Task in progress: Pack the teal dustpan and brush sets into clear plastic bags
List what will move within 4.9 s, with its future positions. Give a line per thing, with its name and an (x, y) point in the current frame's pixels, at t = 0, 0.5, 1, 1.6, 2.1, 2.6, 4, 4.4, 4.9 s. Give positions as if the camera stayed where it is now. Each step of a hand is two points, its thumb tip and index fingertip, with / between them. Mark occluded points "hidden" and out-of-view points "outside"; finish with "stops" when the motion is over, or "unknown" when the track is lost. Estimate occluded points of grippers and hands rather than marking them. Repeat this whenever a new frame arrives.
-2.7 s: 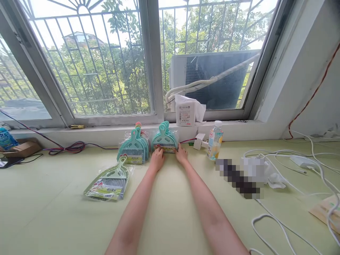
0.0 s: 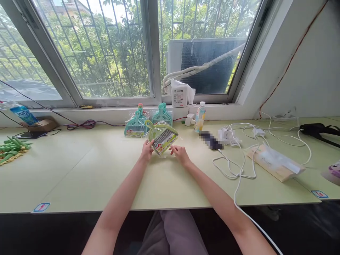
light green dustpan: (162, 137) (169, 140) (170, 142) (172, 142) (171, 139) (166, 146) (157, 149) (161, 151) (175, 154)
light green hand brush: (162, 135) (169, 138) (170, 140) (173, 141) (171, 139) (166, 146) (187, 154) (192, 157) (188, 152)
colorful printed label card: (166, 142) (172, 145) (174, 146) (178, 145) (175, 144) (228, 144) stops
clear plastic bag: (162, 138) (169, 141) (163, 136) (136, 127) (117, 150) stops
left hand: (155, 140)/(153, 139) (160, 146)/(161, 139) (154, 139)/(158, 140) (122, 139)/(126, 136) (158, 139)/(159, 137) (155, 141)/(157, 140) (146, 142)/(149, 145) (149, 143)/(148, 146) (166, 149)/(164, 152)
right hand: (172, 145)/(169, 151) (175, 144)/(177, 147) (177, 143)/(180, 141) (180, 143)/(182, 141) (180, 142)/(181, 142) (195, 133)/(189, 141) (185, 144)/(188, 146) (186, 150)/(190, 150) (184, 146)/(185, 145)

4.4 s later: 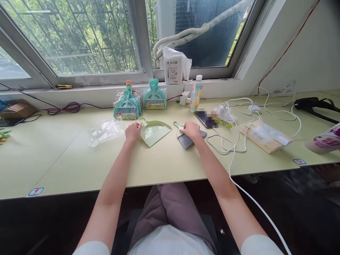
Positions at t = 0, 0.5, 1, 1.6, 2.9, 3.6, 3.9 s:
light green dustpan: (154, 132) (168, 134) (177, 135) (178, 135) (152, 118) (157, 121) (162, 124)
light green hand brush: (186, 136) (181, 131) (178, 135) (178, 135) (152, 118) (158, 120) (162, 123)
colorful printed label card: (223, 122) (223, 122) (223, 122) (223, 122) (222, 121) (160, 130) (166, 132)
left hand: (141, 124)/(140, 127) (159, 129)/(157, 133) (159, 132)/(163, 131) (159, 131)/(164, 134) (140, 118)/(145, 118) (153, 122)/(152, 119) (159, 132)/(159, 124)
right hand: (180, 129)/(184, 129) (178, 126)/(178, 125) (171, 132)/(172, 131) (170, 133)/(171, 132) (226, 126)/(229, 119) (166, 126)/(165, 124) (173, 126)/(171, 125)

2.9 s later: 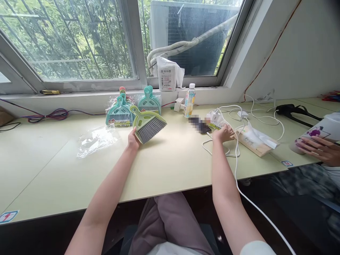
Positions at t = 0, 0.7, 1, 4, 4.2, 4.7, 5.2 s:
light green dustpan: (147, 125) (153, 128) (158, 131) (153, 127) (153, 127) (158, 126) (156, 127)
light green hand brush: (147, 125) (153, 127) (158, 130) (153, 125) (153, 125) (157, 124) (156, 125)
colorful printed label card: (216, 127) (156, 137) (162, 140) (159, 133) (158, 132) (162, 130) (161, 131)
clear plastic bag: (97, 142) (97, 142) (97, 142) (97, 142) (97, 142) (98, 141) (109, 135)
left hand: (134, 125)/(140, 125) (148, 130)/(148, 126) (155, 139)/(154, 131) (152, 135)/(150, 129) (151, 135)/(149, 129) (127, 129)/(119, 125) (116, 136)/(120, 129)
right hand: (220, 132)/(222, 124) (162, 133)/(161, 131) (169, 133)/(167, 132) (159, 131)/(160, 129) (159, 131)/(159, 130) (162, 132)/(163, 130) (162, 133)/(162, 130)

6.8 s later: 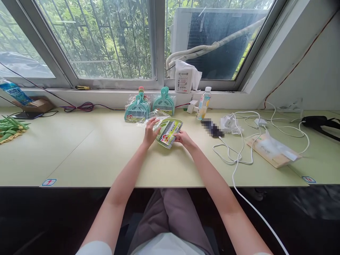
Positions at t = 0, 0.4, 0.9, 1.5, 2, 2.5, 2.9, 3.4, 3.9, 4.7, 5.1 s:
light green dustpan: (167, 131) (167, 128) (169, 126) (172, 121) stops
light green hand brush: (167, 130) (166, 127) (169, 125) (172, 120) (174, 120) stops
colorful printed label card: (171, 135) (171, 131) (173, 130) (176, 128) stops
clear plastic bag: (157, 122) (161, 119) (164, 121) (167, 119) (170, 121) (173, 124) stops
left hand: (160, 128)/(160, 121) (155, 123)/(158, 123) (162, 128)/(166, 128) (168, 131)/(174, 130) (173, 132)/(176, 129) (175, 135)/(175, 130) (168, 129)/(167, 126) (170, 131)/(167, 126) (171, 134)/(168, 125) stops
right hand: (174, 136)/(173, 132) (172, 133)/(172, 131) (173, 131)/(174, 130) (176, 130)/(177, 127) (177, 130)/(179, 126) (177, 132)/(180, 127) (176, 132)/(178, 126) stops

